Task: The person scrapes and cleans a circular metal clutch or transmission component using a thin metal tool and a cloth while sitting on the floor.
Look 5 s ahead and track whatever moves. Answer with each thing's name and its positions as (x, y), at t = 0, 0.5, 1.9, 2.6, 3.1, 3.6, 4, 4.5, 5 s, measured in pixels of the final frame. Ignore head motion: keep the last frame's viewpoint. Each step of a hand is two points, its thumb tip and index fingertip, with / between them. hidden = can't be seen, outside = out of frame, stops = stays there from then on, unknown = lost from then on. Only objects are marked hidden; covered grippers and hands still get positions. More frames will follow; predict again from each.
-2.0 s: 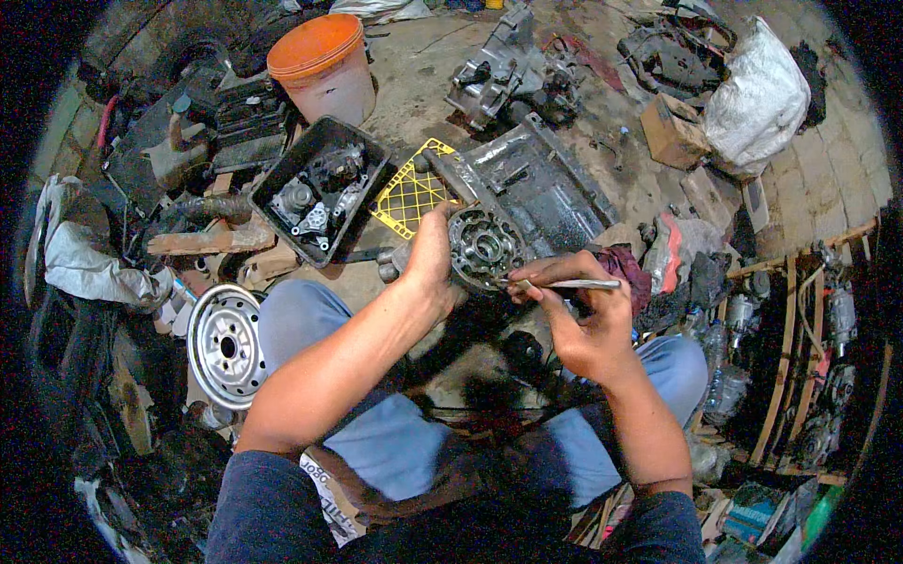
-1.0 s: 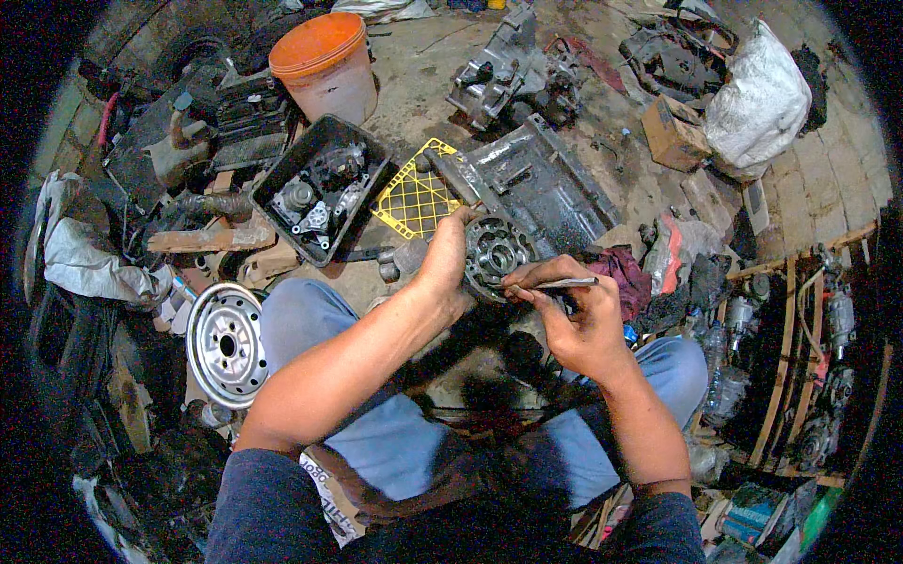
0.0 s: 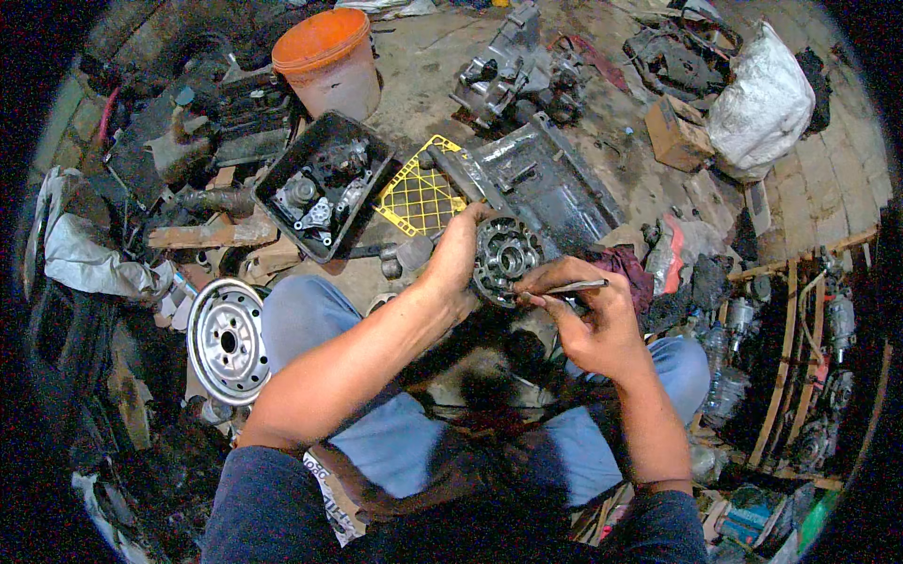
round metal housing: (508, 261) (506, 262) (493, 259) (497, 258) (491, 251) (484, 247) (487, 246) (479, 234) (480, 236)
thin metal scraping tool: (560, 289) (551, 292) (581, 277) (554, 286) (556, 293) (585, 277) (560, 296) (560, 289) (552, 294)
left hand: (494, 204)/(526, 222) (487, 208)/(517, 225) (460, 212)/(507, 221) (469, 214)/(511, 221) (460, 205)/(504, 209) (449, 206)/(497, 208) (446, 202)/(493, 203) (433, 191)/(475, 185) (445, 190)/(481, 186)
right hand: (539, 297)/(532, 290) (533, 300)/(524, 288) (547, 283)/(544, 269) (531, 293)/(532, 282) (531, 303)/(530, 286) (551, 281)/(558, 272) (531, 294)/(532, 285) (535, 284)/(536, 280) (522, 292)/(530, 287)

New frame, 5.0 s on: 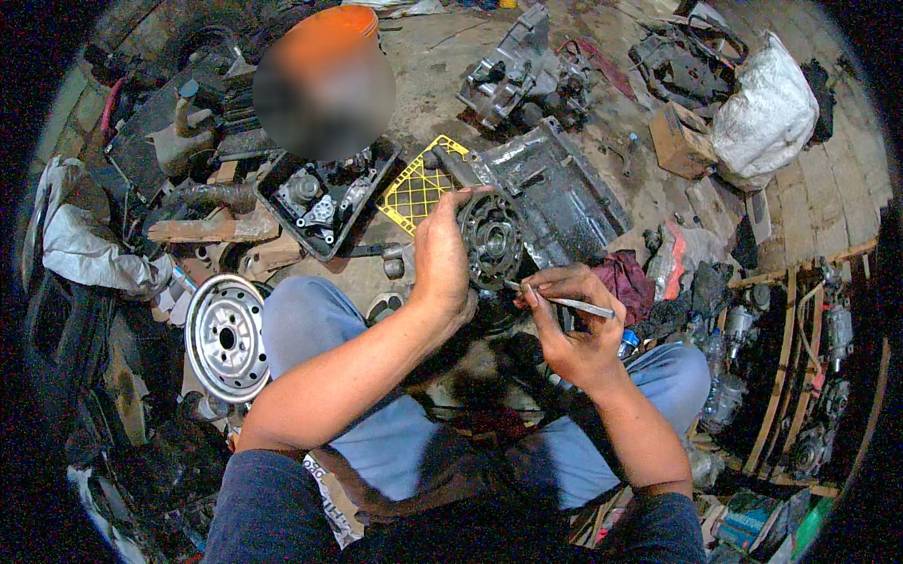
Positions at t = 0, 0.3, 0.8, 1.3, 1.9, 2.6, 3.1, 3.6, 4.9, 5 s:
round metal housing: (490, 240) (497, 243) (500, 244) (493, 239) (496, 231) (492, 226) (504, 235) (510, 228) stops
thin metal scraping tool: (562, 300) (562, 295) (560, 303) (558, 303) (598, 262) (567, 302) (558, 316) (556, 312) (563, 291) (561, 295)
left hand: (456, 193)/(492, 190) (472, 191)/(506, 189) (473, 192)/(504, 189) (456, 188)/(488, 181) (464, 184)/(504, 192) (461, 183)/(496, 168) (468, 206)/(509, 167) (484, 209)/(516, 170) (474, 201)/(503, 175) (478, 201)/(504, 173)
right hand: (531, 297)/(540, 293) (536, 293)/(539, 282) (534, 297)/(534, 287) (538, 286)/(539, 282) (571, 253)/(583, 254) (545, 296)/(553, 283) (536, 305)/(538, 296) (541, 297)/(542, 288) (539, 281)/(541, 288) (541, 277)/(545, 284)

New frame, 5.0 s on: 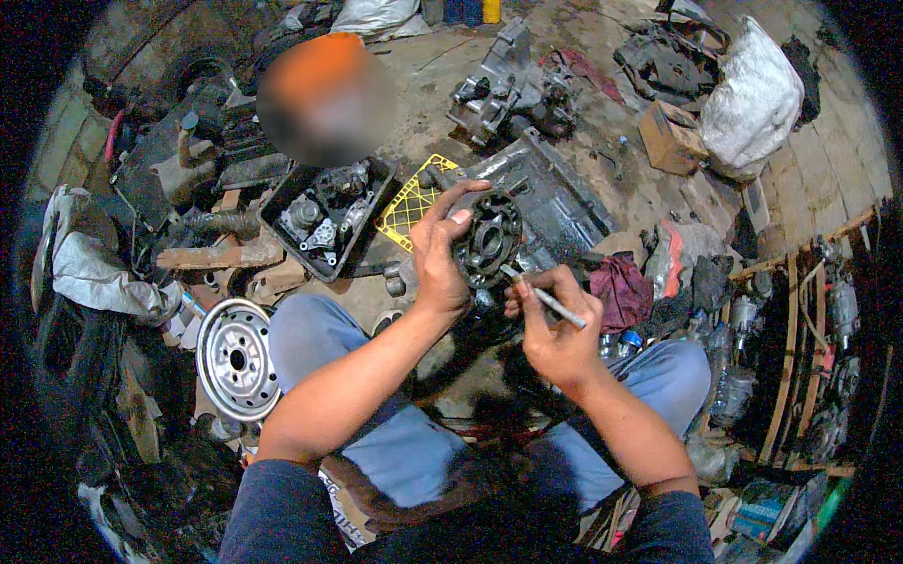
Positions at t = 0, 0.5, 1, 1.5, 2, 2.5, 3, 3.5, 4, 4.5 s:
round metal housing: (485, 237) (472, 229) (472, 230) (472, 234) (476, 240) (480, 245) (486, 248) (489, 250) (491, 254) (495, 254)
thin metal scraping tool: (545, 298) (578, 278) (556, 285) (561, 285) (552, 284) (569, 278) (541, 298) (606, 273) (593, 299) (559, 312)
left hand: (457, 214)/(481, 187) (432, 192)/(465, 172) (432, 194)/(468, 177) (434, 195)/(474, 188) (439, 198)/(480, 189) (439, 203)/(486, 196) (453, 205)/(492, 196) (454, 202)/(502, 198) (453, 200)/(514, 199) (460, 204)/(514, 199)
right hand: (524, 283)/(529, 289) (555, 263)/(557, 276) (532, 276)/(530, 273) (535, 275)/(534, 269) (522, 278)/(525, 275) (540, 271)/(540, 278) (512, 292)/(514, 290) (592, 252)/(583, 273) (562, 283)/(564, 289) (529, 304)/(530, 299)

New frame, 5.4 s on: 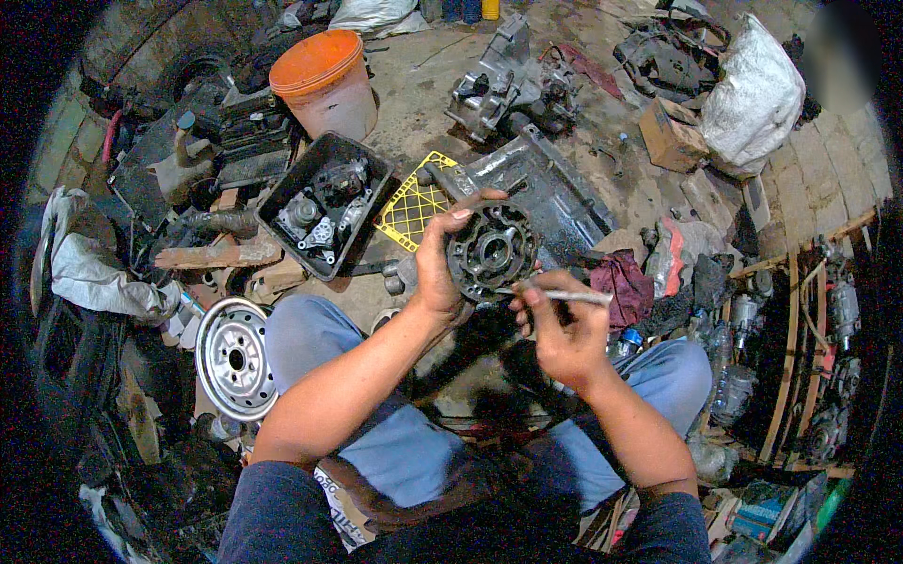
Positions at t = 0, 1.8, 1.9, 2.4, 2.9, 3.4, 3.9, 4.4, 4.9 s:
round metal housing: (492, 250) (484, 245) (485, 249) (496, 258) (487, 248) (485, 255) (510, 303) (508, 279) (492, 272)
thin metal scraping tool: (556, 295) (575, 285) (575, 291) (560, 298) (550, 312) (575, 279) (634, 263) (663, 261) (649, 262)
left hand: (461, 211)/(506, 193) (458, 210)/(494, 196) (455, 212)/(495, 197) (469, 222)/(502, 204) (458, 212)/(494, 197) (469, 225)/(496, 208) (515, 326)/(539, 297) (505, 274)/(519, 246) (464, 225)/(519, 224)
right hand: (521, 290)/(517, 290) (547, 281)/(540, 284) (544, 285)/(538, 287) (530, 296)/(530, 295) (528, 300)/(521, 296) (552, 271)/(542, 281) (614, 245)/(595, 248) (649, 242)/(631, 246) (633, 246)/(617, 254)

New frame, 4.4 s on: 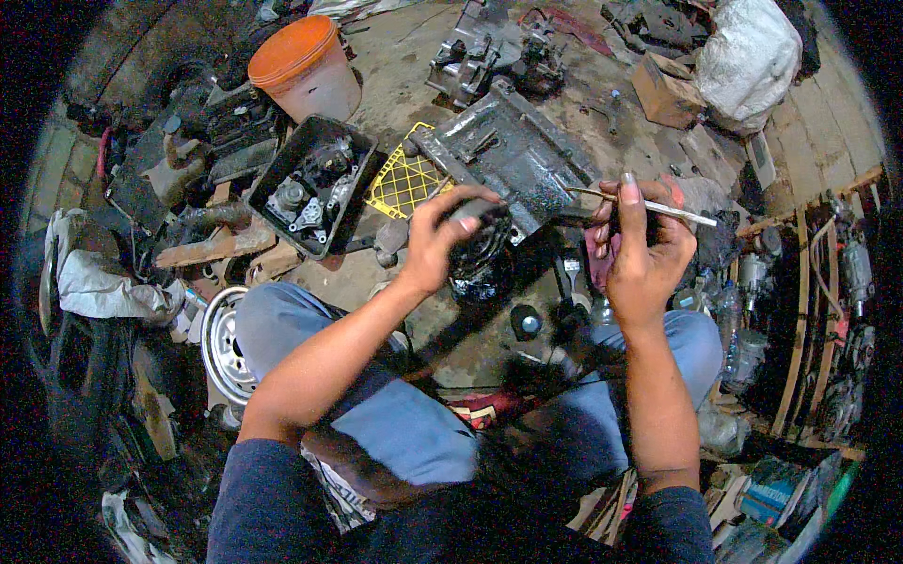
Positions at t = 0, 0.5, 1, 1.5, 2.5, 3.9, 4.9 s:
round metal housing: (480, 237) (462, 231) (476, 279) (475, 297) (458, 296) (448, 283) (448, 278)
thin metal scraping tool: (642, 204) (629, 207) (558, 262) (566, 278) hidden hidden hidden
plastic bottle with dark cap: (525, 323) (525, 323) (525, 323) (525, 323) (538, 339) (509, 404) (505, 408)
left hand: (473, 231)/(490, 202) (426, 184)/(487, 178) (466, 232)/(497, 249) (461, 263)/(491, 279) (446, 256)/(480, 265) (429, 251)/(459, 254) (426, 248)/(456, 250)
right hand: (623, 183)/(604, 189) (608, 191)/(592, 201) (545, 274)/(560, 274) (558, 321)/(562, 295) (542, 359)/(534, 309) (466, 345)/(468, 343) (463, 346)/(467, 346)

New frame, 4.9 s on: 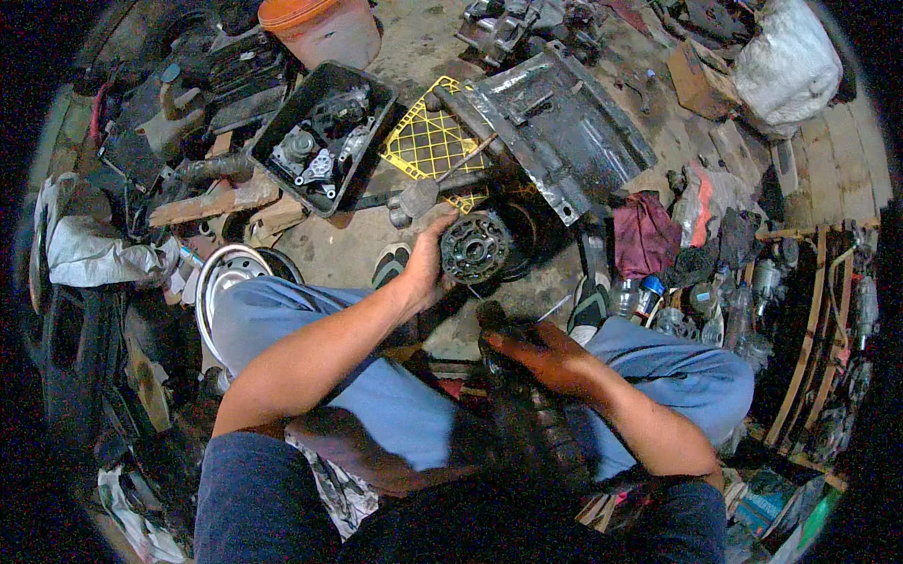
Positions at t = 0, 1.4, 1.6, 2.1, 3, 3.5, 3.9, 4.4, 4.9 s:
round metal housing: (476, 248) (484, 272) (482, 263) (496, 225) (499, 221) (512, 235) (514, 230) (495, 243) (493, 242)
plastic bottle with dark cap: (529, 395) (536, 395) (563, 362) (562, 334) (550, 330) (550, 333) (546, 336) (556, 351) (539, 362)
left hand: (454, 213)/(486, 218) (477, 231)/(504, 249) (468, 224)/(500, 235) (516, 224)/(504, 214) (513, 234)/(492, 192) (523, 256)/(513, 207) (536, 241)/(501, 198) (485, 207)/(507, 227) (481, 208)/(505, 222)
right hand: (495, 329)/(493, 325) (499, 324)/(507, 320) (545, 282)/(529, 294) (573, 268)/(570, 276) (573, 281)/(569, 291) (570, 282)/(566, 284) (562, 282)/(560, 284) (559, 288)/(558, 283) (527, 315)/(521, 310)

